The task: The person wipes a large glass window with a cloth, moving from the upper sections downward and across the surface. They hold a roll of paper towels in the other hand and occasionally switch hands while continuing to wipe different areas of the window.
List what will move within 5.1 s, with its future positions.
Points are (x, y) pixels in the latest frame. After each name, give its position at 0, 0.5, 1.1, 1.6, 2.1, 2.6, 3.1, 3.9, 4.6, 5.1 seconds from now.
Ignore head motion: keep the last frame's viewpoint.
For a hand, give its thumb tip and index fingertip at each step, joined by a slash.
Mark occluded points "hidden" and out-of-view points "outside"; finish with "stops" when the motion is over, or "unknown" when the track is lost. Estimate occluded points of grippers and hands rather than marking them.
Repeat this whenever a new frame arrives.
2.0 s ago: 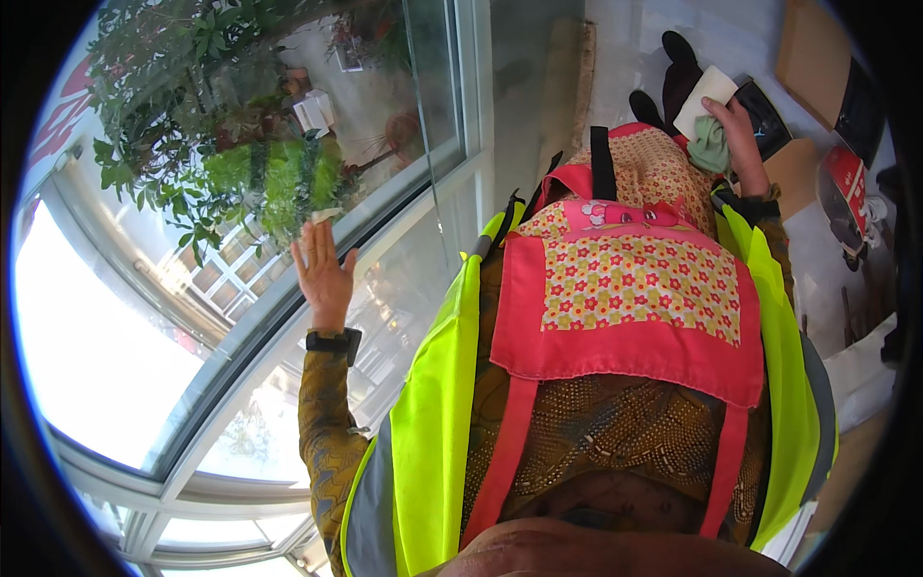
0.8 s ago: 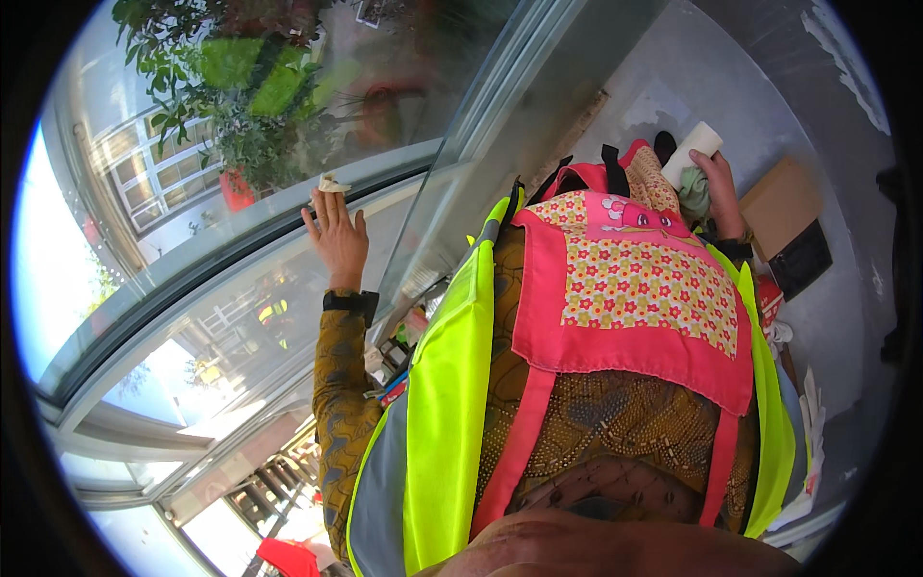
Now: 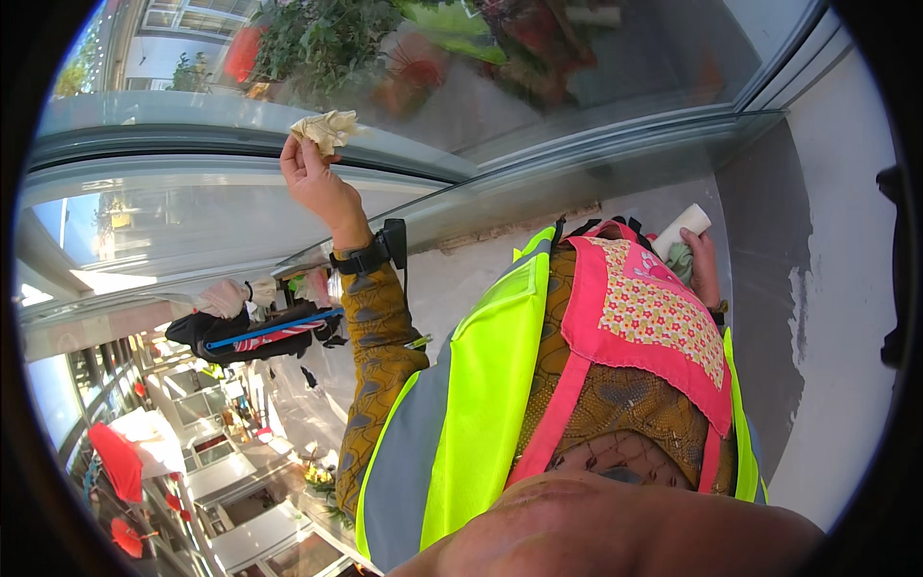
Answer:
white paper towel roll: (681, 231) (687, 221) (694, 215) (715, 222) (709, 216) (709, 207) (676, 188) (680, 195) (679, 190) (665, 187)
green cloth: (678, 260) (685, 244) (698, 239) hidden hidden hidden hidden hidden hidden hidden
crumpled paper towel wad: (326, 130) (289, 182) (214, 232) (390, 224) (457, 197) (374, 221) (508, 176) (411, 210) hidden hidden
left hand: (304, 140)/(299, 131) (285, 186)/(259, 184) (235, 226)/(205, 235) (389, 225)/(386, 230) (451, 196)/(451, 201) (360, 216)/(370, 225) (493, 168)/(498, 178) (413, 188)/(404, 208) (349, 216)/(344, 225) (315, 215)/(320, 219)
right hand: (686, 227)/(682, 221) (690, 220)/(686, 215) (693, 217)/(690, 214) (712, 231)/(713, 227) (706, 223)/(706, 220) (707, 216)/(706, 210) (675, 195)/(671, 188) (681, 204)/(677, 197) (680, 199)/(676, 192) (667, 194)/(661, 185)

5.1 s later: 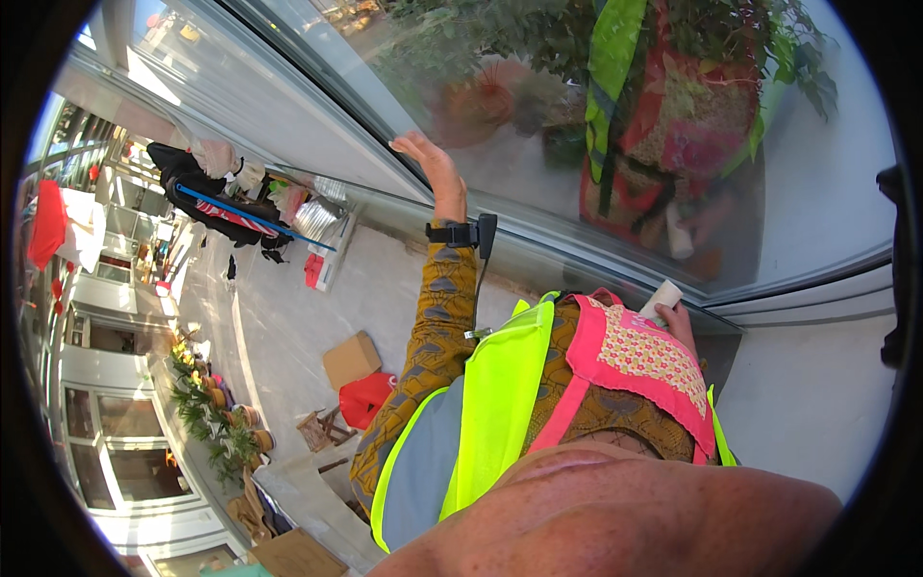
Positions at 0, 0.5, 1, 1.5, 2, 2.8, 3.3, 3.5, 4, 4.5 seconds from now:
white paper towel roll: (660, 301) (658, 298) (670, 312) (659, 300) (655, 306) (648, 299) (644, 302) (642, 303) (635, 312) (636, 312)
green cloth: hidden (655, 320) (666, 335) (656, 324) (649, 329) (645, 320) (643, 327) (641, 330) (637, 337) (640, 337)
crumpled paper towel wad: hidden hidden hidden (552, 100) (376, 82) (658, 126) (658, 263) (658, 263) (658, 263) (631, 261)
left hand: (410, 136)/(395, 142) (387, 76)/(333, 73) (521, 199)/(537, 204) (649, 190)/(581, 109) (432, 69)/(369, 75) (660, 192)/(662, 145) (636, 191)/(649, 169) (657, 189)/(629, 114) (582, 274)/(603, 259) (615, 273)/(624, 262)
right hand: (659, 307)/(658, 299) (659, 300)/(657, 294) (669, 314)/(667, 310) (659, 302)/(656, 297) (656, 307)/(653, 302) (650, 297)/(647, 290) (646, 301)/(643, 292) (643, 300)/(640, 292) (637, 311)/(633, 304) (639, 310)/(636, 302)

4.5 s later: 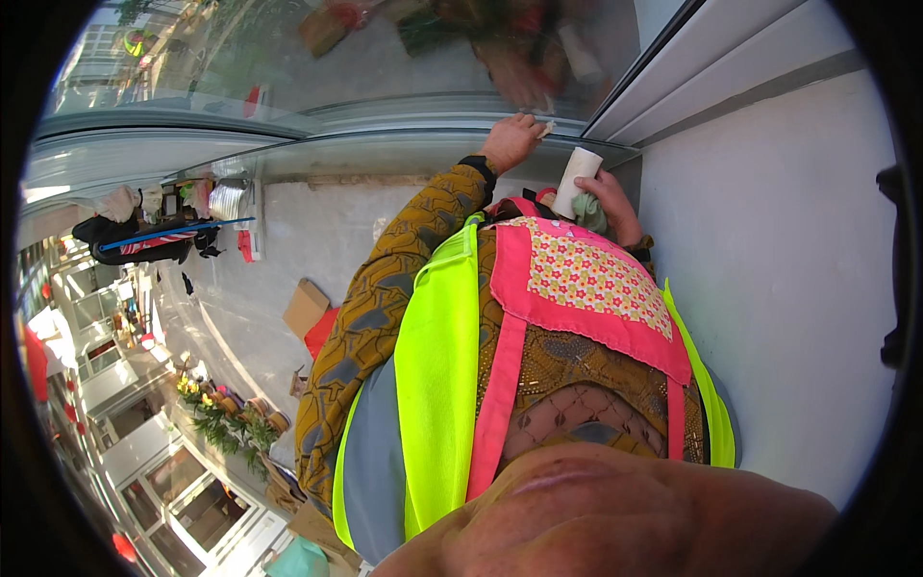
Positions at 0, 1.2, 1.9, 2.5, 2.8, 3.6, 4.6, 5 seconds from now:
white paper towel roll: (575, 182) (545, 151) (493, 160) (428, 166) (402, 195) (392, 211) (390, 212) (393, 232)
green cloth: (588, 211) (568, 203) (540, 202) (492, 197) (464, 214) (454, 216) (456, 219) (453, 235)
crumpled paper towel wad: (544, 128) (496, 210) (490, 260) (448, 265) (441, 276) (428, 291) (435, 297) (440, 314)
left hand: (537, 142)/(545, 127) (488, 158)/(507, 155) (464, 189)/(504, 168) (426, 195)/(451, 180) (404, 220)/(429, 204) (400, 235)/(421, 215) (401, 230)/(424, 216) (403, 251)/(424, 233)
right hand: (577, 180)/(572, 170) (558, 154)/(532, 133) (498, 174)/(485, 140) outside outside unknown

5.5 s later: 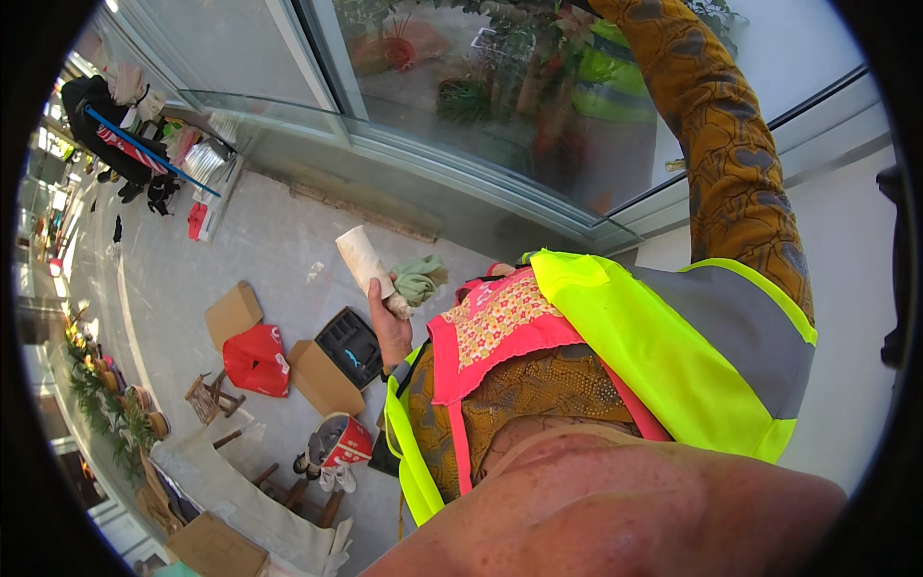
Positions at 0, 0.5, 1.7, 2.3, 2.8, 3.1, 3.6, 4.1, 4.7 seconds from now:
white paper towel roll: (365, 263) (370, 320) (358, 283) (363, 259) (353, 266) (346, 271) (349, 271) (353, 262) (366, 247)
green cloth: (418, 280) (417, 321) (408, 303) (412, 272) (399, 295) (391, 291) (393, 302) (394, 290) (403, 282)
crumpled paper towel wad: (398, 304) (412, 350) (393, 320) (391, 302) (384, 306) (376, 312) (372, 317) (371, 312) (379, 298)
left hand: (368, 283)/(389, 277) (379, 337)/(391, 323) (365, 301)/(383, 291) (362, 279)/(382, 273) (360, 283)/(374, 276) (354, 287)/(370, 283) (356, 289)/(371, 289) (358, 281)/(369, 278) (369, 266)/(380, 265)
right hand: outside (424, 111)/(394, 100) (595, 168)/(571, 166) (599, 105)/(592, 75) (660, 110)/(683, 95) (648, 130)/(676, 118) (590, 175)/(611, 163) (561, 226)/(558, 219) (564, 234)/(558, 232)

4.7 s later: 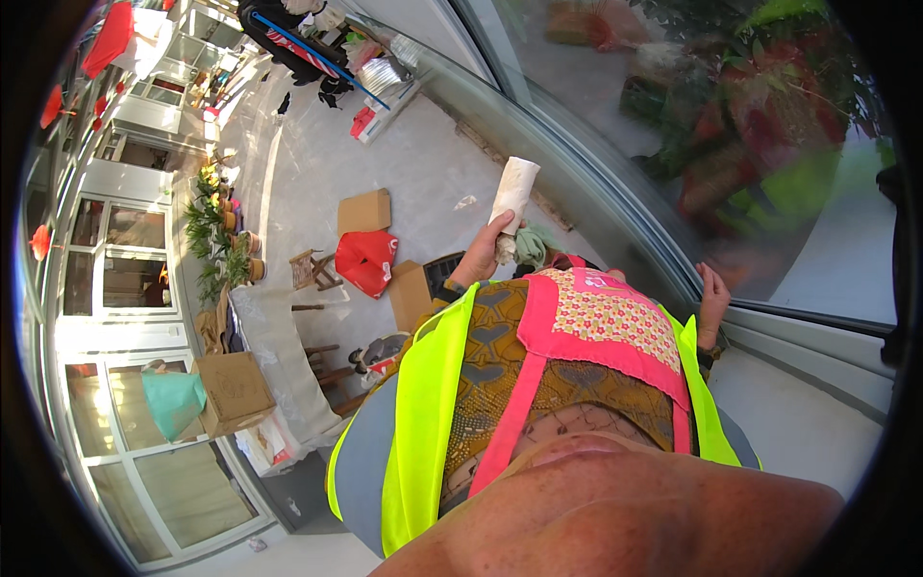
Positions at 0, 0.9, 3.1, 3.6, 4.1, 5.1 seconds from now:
white paper towel roll: (513, 193) (521, 171) (503, 212) (486, 229) (508, 211) (533, 184)
green cloth: (535, 244) (547, 222) (539, 250) (524, 259) (548, 259) (557, 240)
crumpled paper towel wad: (505, 248) (519, 224) (514, 265) (501, 282) (522, 266) (533, 241)
left hand: (508, 212)/(521, 217) (515, 188)/(532, 194) (500, 231)/(520, 234) (482, 248)/(503, 251) (502, 229)/(525, 235) (526, 200)/(546, 213)

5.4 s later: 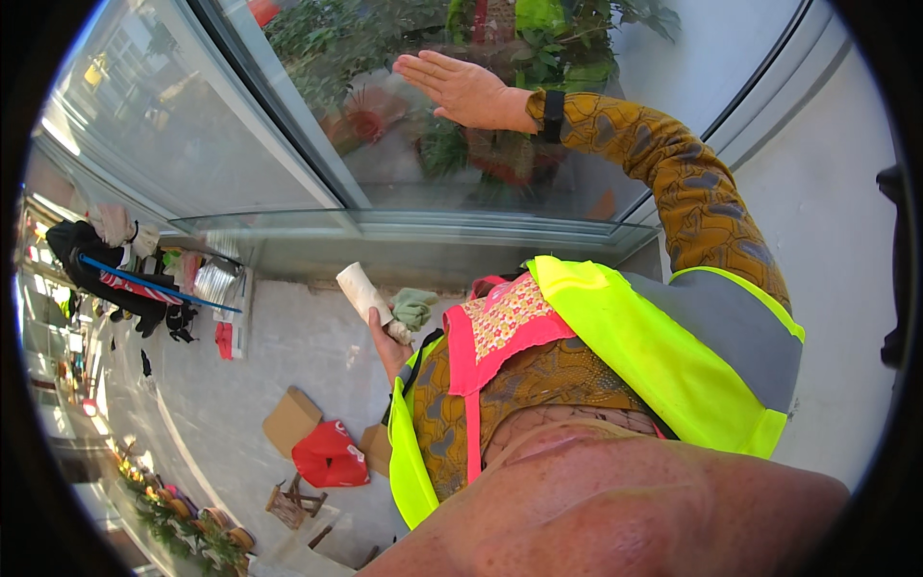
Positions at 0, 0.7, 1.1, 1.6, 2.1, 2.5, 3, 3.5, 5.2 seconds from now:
white paper towel roll: (363, 294) (357, 310) (356, 311) (352, 297) (351, 299) (352, 293) (356, 287) (355, 282) (351, 314)
green cloth: (412, 307) (409, 329) (409, 316) (403, 317) (405, 312) (399, 314) (408, 307) (400, 306) (400, 318)
left hand: (368, 312)/(388, 306) (365, 325)/(385, 320) (362, 325)/(380, 319) (357, 313)/(376, 308) (355, 314)/(376, 309) (356, 308)/(376, 304) (359, 303)/(380, 298) (359, 298)/(380, 295) (357, 326)/(374, 320)
right hand: (437, 113)/(407, 73) (434, 99)/(414, 55) (425, 100)/(406, 52) (439, 103)/(400, 70) outside (461, 87)/(424, 34) (460, 131)/(424, 86) (466, 48)/(425, 4) unknown

